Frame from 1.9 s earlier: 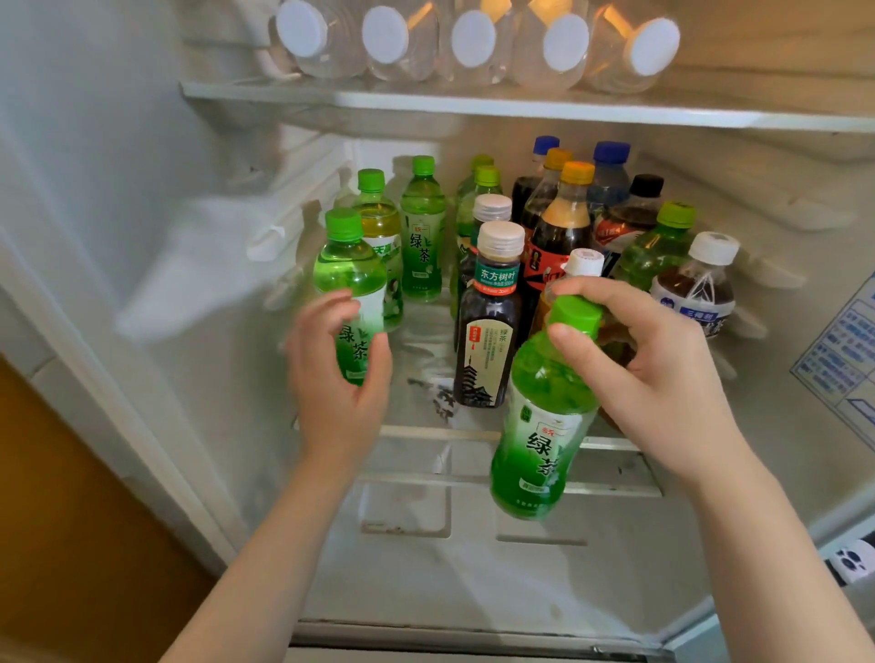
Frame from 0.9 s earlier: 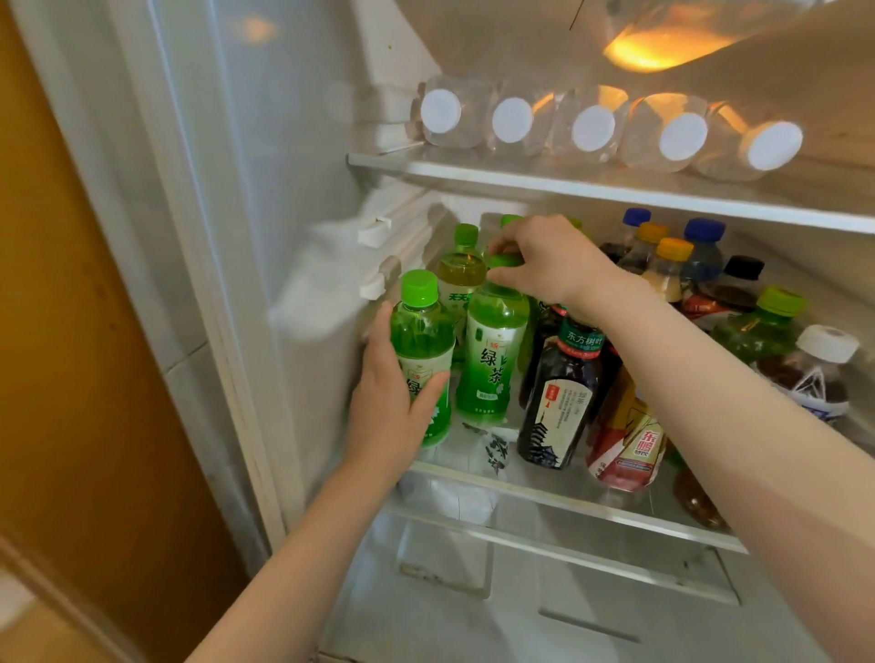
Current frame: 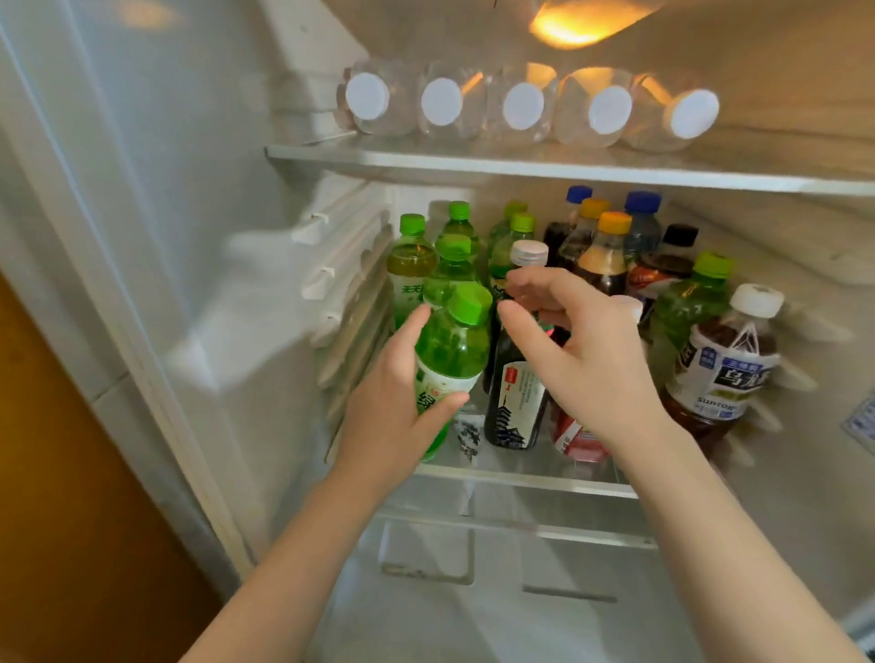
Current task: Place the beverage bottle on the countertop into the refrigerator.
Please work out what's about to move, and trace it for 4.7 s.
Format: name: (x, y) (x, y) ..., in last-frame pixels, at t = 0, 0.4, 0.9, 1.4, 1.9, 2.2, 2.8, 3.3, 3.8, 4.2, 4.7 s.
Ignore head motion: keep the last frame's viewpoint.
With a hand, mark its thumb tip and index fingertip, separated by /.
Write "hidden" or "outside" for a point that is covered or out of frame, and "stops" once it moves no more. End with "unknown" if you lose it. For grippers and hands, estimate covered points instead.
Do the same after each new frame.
green tea bottle with green cap: (447, 284) (447, 284) (454, 318) (465, 297) (465, 288) (467, 287) (477, 282) (477, 282) (477, 282) (477, 282) (474, 250)
green tea bottle with green cap: (446, 369) (473, 397) (479, 395) (477, 395) (477, 393) (473, 393) (471, 394) (493, 406) stops
yellowish green tea bottle: (409, 273) (409, 273) (409, 273) (409, 273) (409, 273) (409, 273) (430, 293) (428, 314) (444, 314) (465, 315) (469, 310)
left hand: (463, 393)/(424, 301) (444, 317)/(444, 268) (467, 295)/(480, 231) (478, 270)/(483, 212) (472, 266)/(477, 211) (472, 269)/(477, 195) (420, 232)/(433, 212) (440, 234)/(408, 228) (449, 251)/(430, 235) (477, 254)/(457, 245) (474, 209)/(452, 218)
right hand: (505, 298)/(504, 272) (501, 336)/(505, 336) (516, 336)/(512, 339) (511, 332)/(505, 337) (511, 329)/(506, 336) (508, 328)/(504, 334) (506, 329)/(501, 337) (537, 333)/(531, 342) (530, 326)/(525, 336) (528, 328)/(524, 339) (538, 327)/(533, 339)

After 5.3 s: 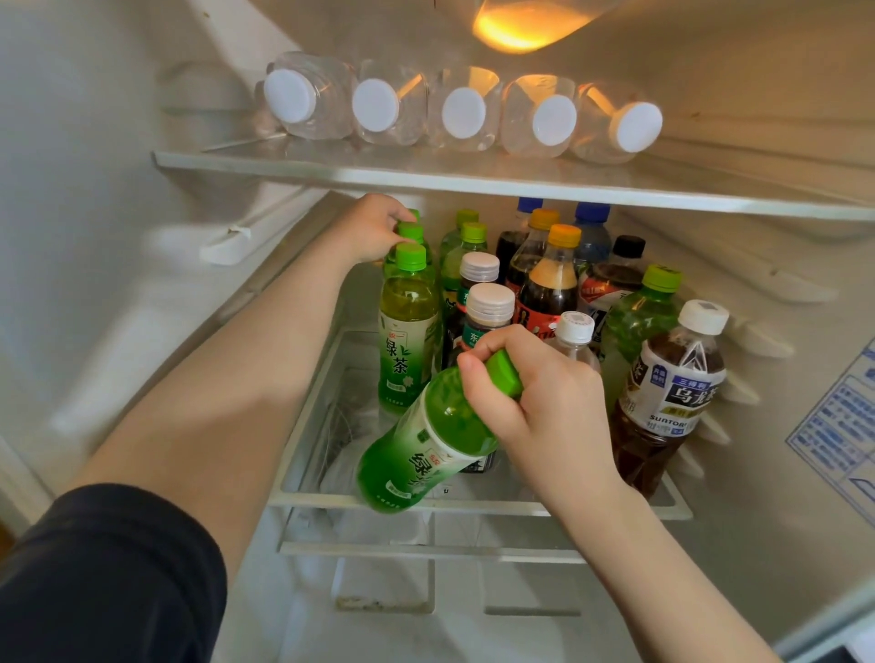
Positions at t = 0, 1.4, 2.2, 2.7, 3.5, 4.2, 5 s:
green tea bottle with green cap: (414, 236) hidden hidden (398, 243) stops
green tea bottle with green cap: (432, 433) (428, 432) (429, 432) (430, 428) (388, 378) (406, 367) (405, 365)
yellowish green tea bottle: (407, 332) (401, 336) (400, 335) (401, 337) (386, 295) stops
left hand: (414, 251)/(410, 224) (435, 301)/(415, 239) (430, 321)/(418, 263) (414, 296)/(382, 241) (389, 422)/(364, 366) (417, 417)/(378, 346) (421, 414)/(396, 351)
right hand: (469, 353)/(471, 361) (456, 346)/(460, 354) (462, 351)/(465, 359) (453, 348)/(463, 356) (497, 355)/(499, 328) (505, 431)/(508, 407) (499, 431)/(503, 408)

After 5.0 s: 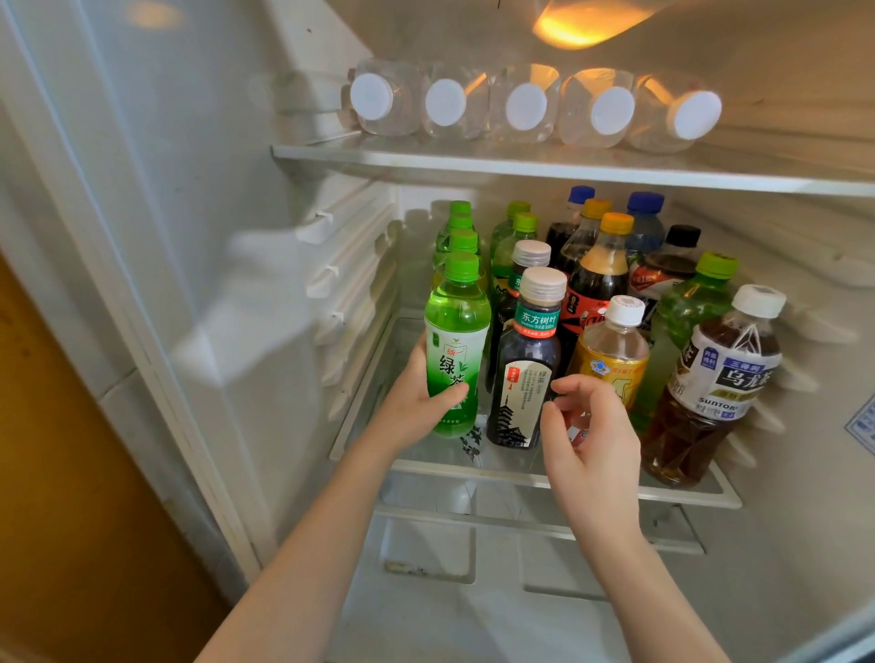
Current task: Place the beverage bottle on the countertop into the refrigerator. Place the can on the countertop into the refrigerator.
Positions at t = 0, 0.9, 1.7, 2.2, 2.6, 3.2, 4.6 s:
green tea bottle with green cap: (455, 349) (457, 347) (441, 366) (441, 366) hidden hidden hidden
left hand: (473, 389)/(450, 332) (469, 387)/(448, 329) (475, 425)/(472, 392) outside outside unknown
right hand: (549, 405)/(553, 383) (553, 390)/(556, 370) (615, 469)/(614, 453) outside unknown

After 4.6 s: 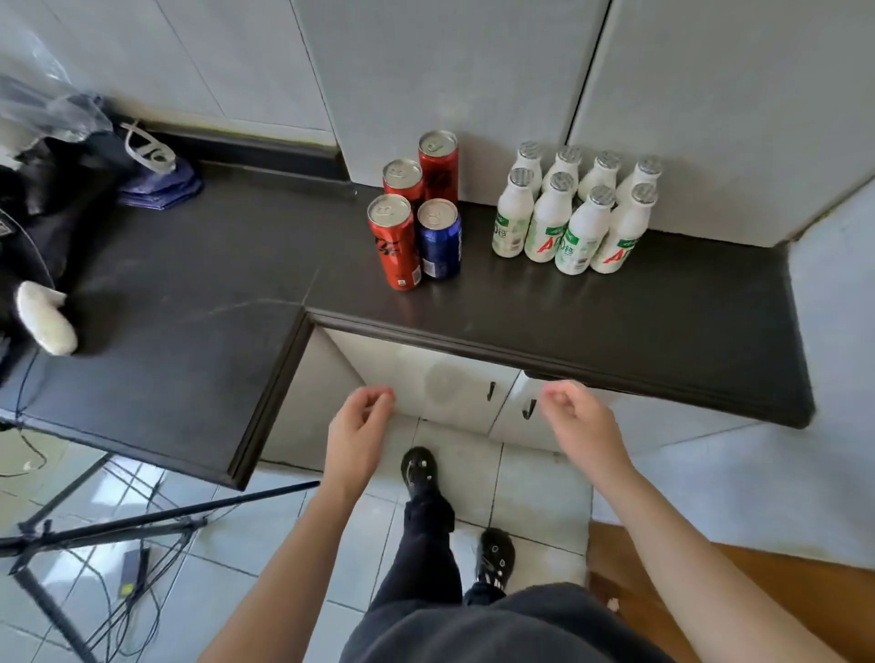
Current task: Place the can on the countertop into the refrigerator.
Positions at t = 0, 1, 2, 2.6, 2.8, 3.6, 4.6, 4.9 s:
red cola can: (395, 243) (364, 212) (221, 528) outside outside hidden hidden hidden
red cola can: (403, 185) (385, 167) (234, 364) outside outside hidden hidden hidden
left hand: (389, 397)/(397, 393) (392, 240)/(368, 187) (265, 515)/(184, 537) outside outside unknown
right hand: (542, 394)/(535, 393) (390, 180)/(406, 157) (218, 368)/(212, 311) outside outside unknown

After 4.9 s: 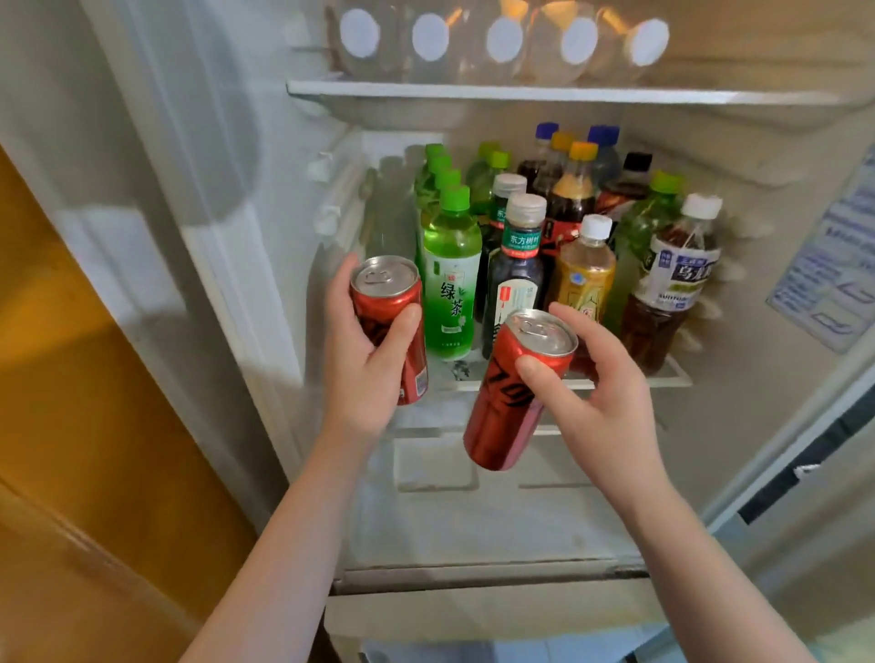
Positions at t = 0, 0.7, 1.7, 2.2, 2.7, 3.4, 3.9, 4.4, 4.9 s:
red cola can: (392, 328) (397, 284) (412, 236) (412, 236) (412, 236) hidden hidden hidden hidden
red cola can: (517, 390) (534, 350) (414, 329) (387, 299) (385, 293) (385, 300) hidden hidden hidden
left hand: (413, 310)/(361, 255) (406, 257)/(359, 225) (443, 368)/(399, 310) (411, 327)/(365, 288) (410, 320)/(360, 290) (490, 534)/(494, 522) outside outside unknown
right hand: (517, 359)/(546, 303) (544, 318)/(557, 275) (480, 291)/(486, 270) (541, 351)/(540, 341) (556, 369)/(555, 358) (643, 587)/(638, 572) outside unknown

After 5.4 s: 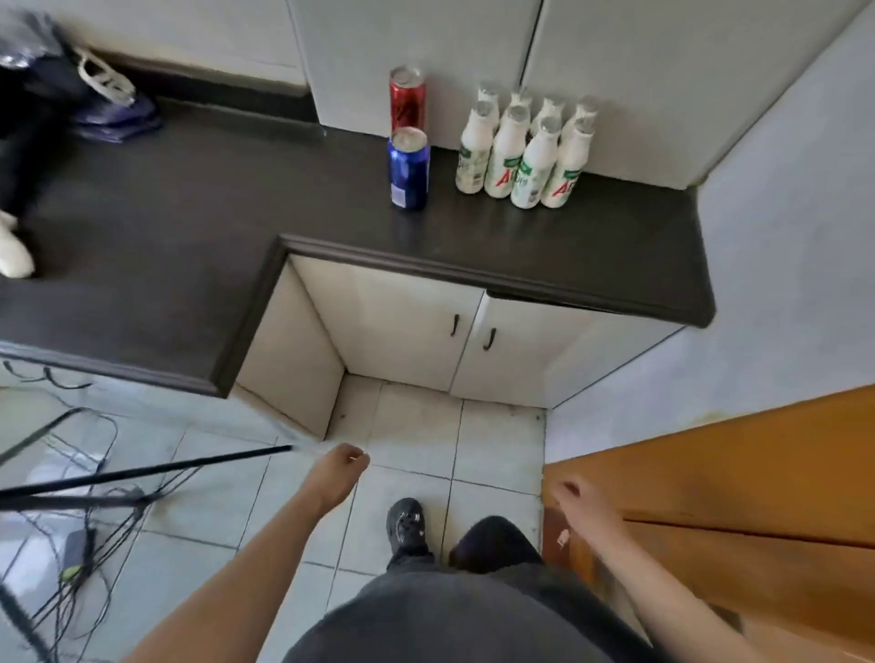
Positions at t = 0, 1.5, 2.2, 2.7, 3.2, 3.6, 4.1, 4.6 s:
red cola can: (407, 100) (405, 85) (301, 84) (196, 274) (161, 649) outside hidden hidden
blue cola can: (409, 170) (409, 177) (397, 175) (286, 241) (185, 484) outside outside hidden
left hand: (366, 457)/(366, 467) (416, 101)/(404, 67) (320, 105)/(288, 63) (229, 304)/(164, 292) (207, 611)/outside outside unknown
right hand: (551, 482)/(544, 482) (388, 164)/(415, 136) (374, 160)/(401, 136) (266, 218)/(263, 205) (172, 503)/(121, 479) outside unknown

